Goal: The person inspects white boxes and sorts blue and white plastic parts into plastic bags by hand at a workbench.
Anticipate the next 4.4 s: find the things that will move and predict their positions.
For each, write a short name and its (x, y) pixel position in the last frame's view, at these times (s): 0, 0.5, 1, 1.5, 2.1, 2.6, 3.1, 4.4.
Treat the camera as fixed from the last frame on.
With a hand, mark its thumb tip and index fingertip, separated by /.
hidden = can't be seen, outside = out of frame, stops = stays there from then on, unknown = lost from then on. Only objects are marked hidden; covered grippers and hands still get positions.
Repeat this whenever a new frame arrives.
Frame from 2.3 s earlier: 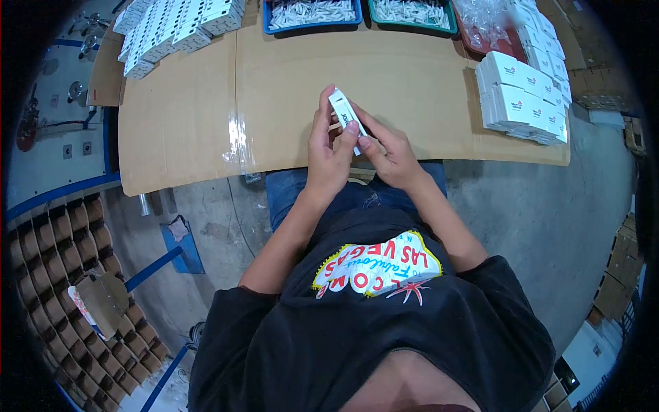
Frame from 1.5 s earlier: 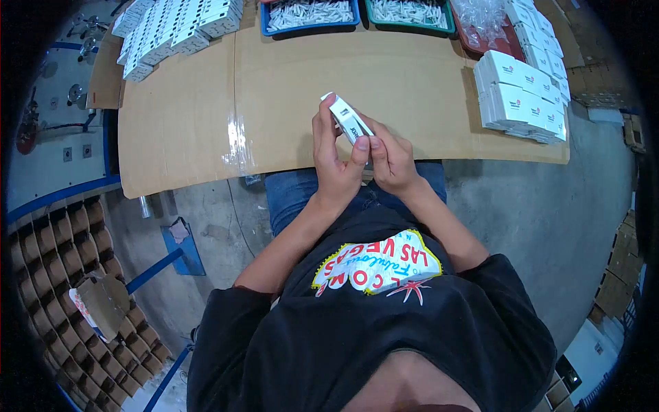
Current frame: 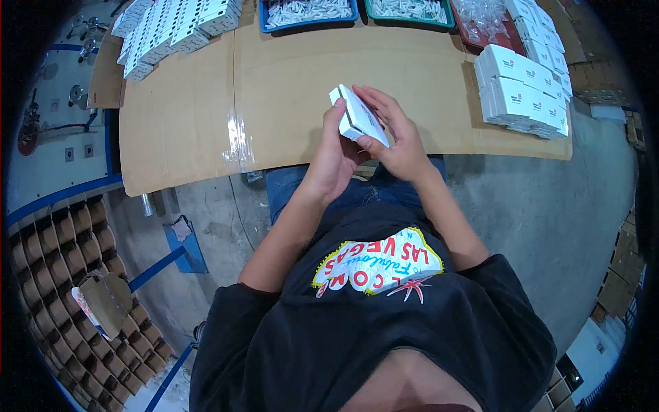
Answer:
white plastic box base: (354, 119) (346, 117) (349, 121) (347, 120) (343, 115) (334, 115) (333, 112) (349, 122)
white square box lid: (364, 115) (353, 110) (355, 107) (352, 105) (346, 105) (341, 108) (338, 105) (357, 119)
left hand: (336, 98)/(369, 107) (355, 118)/(335, 93) (353, 120)/(345, 103) (343, 117)/(342, 104) (311, 100)/(342, 104) (328, 106)/(357, 116) (334, 105)/(351, 107) (362, 128)/(343, 87)
right hand: (355, 143)/(363, 93) (367, 130)/(362, 93) (369, 122)/(360, 103) (368, 118)/(358, 105) (371, 127)/(363, 100) (356, 132)/(349, 110) (348, 135)/(348, 102) (359, 112)/(352, 98)

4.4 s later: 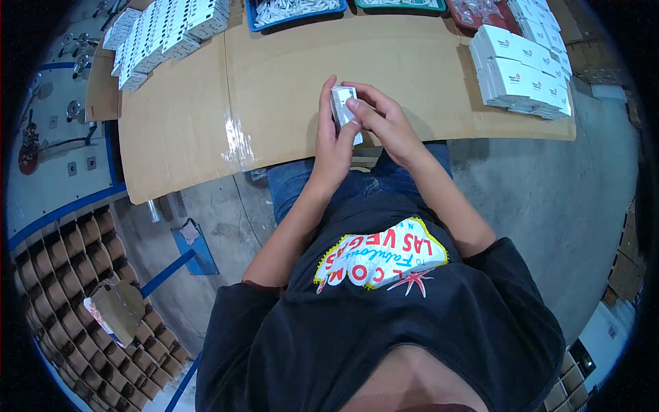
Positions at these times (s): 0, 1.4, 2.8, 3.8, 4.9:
white square box lid: (351, 109) (352, 108) (360, 97) (341, 108) (345, 115)
left hand: (357, 117)/(334, 78) (352, 112)/(343, 90) (375, 131)/(337, 84) (336, 129)/(330, 88) (330, 132)/(327, 94)
right hand: (352, 102)/(344, 89) (356, 136)/(353, 78) (369, 111)/(357, 79) (328, 130)/(335, 100) (349, 118)/(338, 104)

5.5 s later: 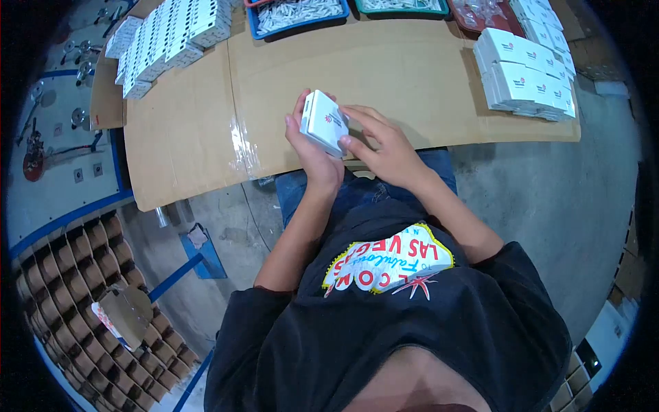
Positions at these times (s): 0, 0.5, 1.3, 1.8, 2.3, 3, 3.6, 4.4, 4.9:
white plastic box base: (317, 126) (338, 123) (333, 126) (365, 133) (361, 136) (337, 129) (344, 127) stops
white square box lid: (327, 124) (339, 113) (347, 133) (374, 143) (369, 145) (341, 120) (353, 128) (350, 119) (352, 118)
left hand: (286, 117)/(305, 91) (300, 106)/(342, 97) (341, 139)/(334, 96) (349, 151)/(365, 100) (341, 131)/(371, 106) (304, 112)/(341, 110) (333, 113)/(362, 111) (335, 116)/(357, 114) (340, 117)/(352, 114)
right hand: (346, 141)/(345, 111) (350, 142)/(342, 106) (382, 104)/(364, 84) (394, 116)/(364, 110) (387, 109)/(364, 111) (360, 143)/(345, 103) (348, 150)/(345, 102) (369, 135)/(340, 103) (377, 133)/(346, 101)

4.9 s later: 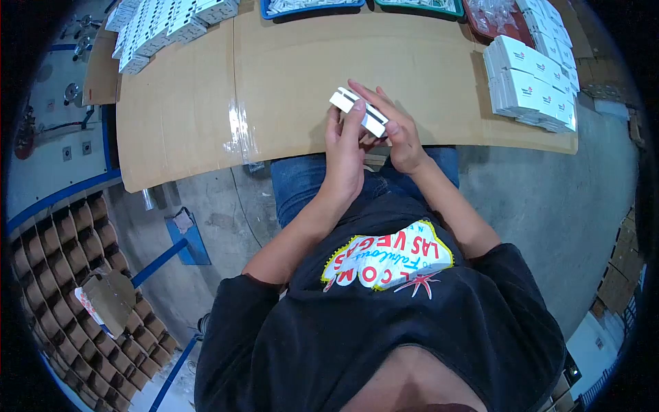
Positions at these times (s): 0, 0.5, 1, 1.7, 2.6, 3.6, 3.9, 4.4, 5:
white plastic box base: (357, 115) (362, 112) (365, 118) (362, 117) (339, 106) (339, 96) (341, 96) (347, 103) (342, 106)
white square box lid: (366, 105) (364, 98) (368, 103) (366, 104) (344, 98) (348, 96) (352, 99) stops
left hand: (353, 103)/(364, 101) (363, 107)/(343, 86) (366, 115)/(341, 89) (369, 117)/(334, 89) (319, 88)/(356, 89) (343, 93)/(352, 91) (342, 94)/(356, 95) (344, 97)/(360, 99) (336, 95)/(347, 89)
right hand: (392, 123)/(360, 87) (398, 106)/(370, 87) (412, 109)/(373, 88) (409, 106)/(369, 95) (360, 130)/(352, 94) (357, 127)/(356, 94) (360, 125)/(358, 92) (366, 126)/(366, 91) (380, 98)/(374, 109)

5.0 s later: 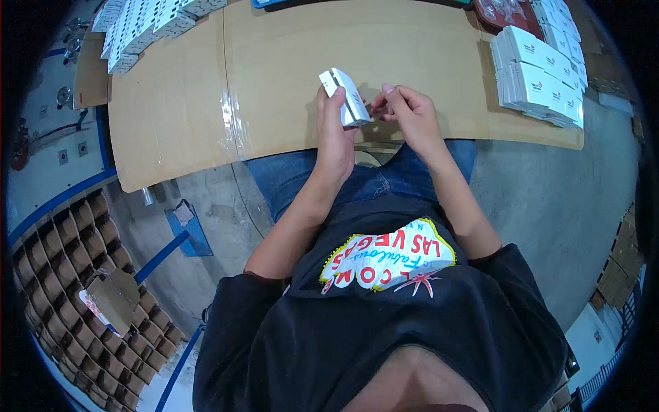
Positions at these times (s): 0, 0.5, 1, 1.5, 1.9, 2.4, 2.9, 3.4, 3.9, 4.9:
white plastic box base: (341, 100) (383, 104) (369, 114) (364, 108) (363, 117) (368, 111) (332, 79) (332, 74) stops
white square box lid: (352, 95) (391, 102) (376, 108) (372, 105) (371, 102) (377, 84) (384, 70) (388, 69) (402, 66) (403, 65)
left hand: (334, 89)/(346, 81) (390, 133)/(364, 66) (350, 87)/(386, 91) (349, 91)/(381, 89) (347, 95)/(378, 93) (345, 93)/(378, 93) (327, 77)/(313, 68) (350, 95)/(296, 58) (351, 95)/(306, 57) (349, 90)/(307, 54)
right hand: (382, 91)/(376, 102) (377, 91)/(370, 78) (364, 130)/(363, 79) (360, 129)/(363, 79) (367, 119)/(361, 83) (382, 99)/(368, 69) (398, 75)/(395, 54) (385, 88)/(400, 71) (402, 82)/(414, 69) outside

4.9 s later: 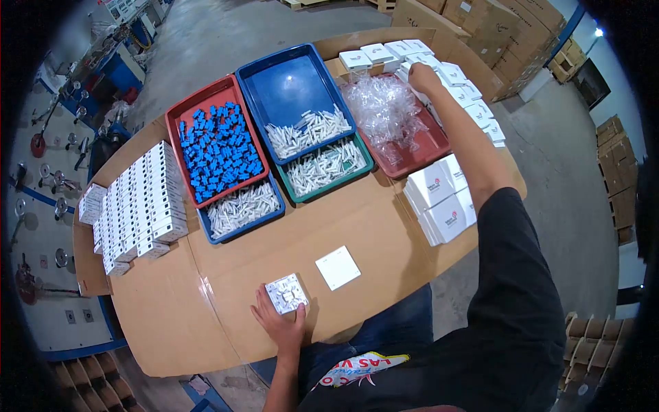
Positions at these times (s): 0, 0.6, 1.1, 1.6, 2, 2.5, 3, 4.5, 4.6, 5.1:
small clear plastic bag: hidden hidden (403, 71) (354, 283) (335, 302) (338, 295) (330, 306) (329, 312) (323, 315) (320, 317)
left hand: (303, 306)/(263, 289) (305, 304)/(265, 287) (289, 309)/(260, 296) (328, 291)/(343, 279) (311, 309)/(320, 298) (322, 307)/(323, 296) (325, 309)/(325, 305) (315, 310)/(336, 304) (317, 308)/(333, 302) (310, 314)/(317, 307)
right hand: (410, 75)/(409, 75) (394, 70)/(396, 70) (416, 73)/(412, 74) (380, 280)/(379, 279) (349, 307)/(343, 297) (355, 300)/(349, 299) (340, 320)/(334, 311) (341, 310)/(336, 305) (338, 314)/(331, 308) (330, 311)/(326, 305)

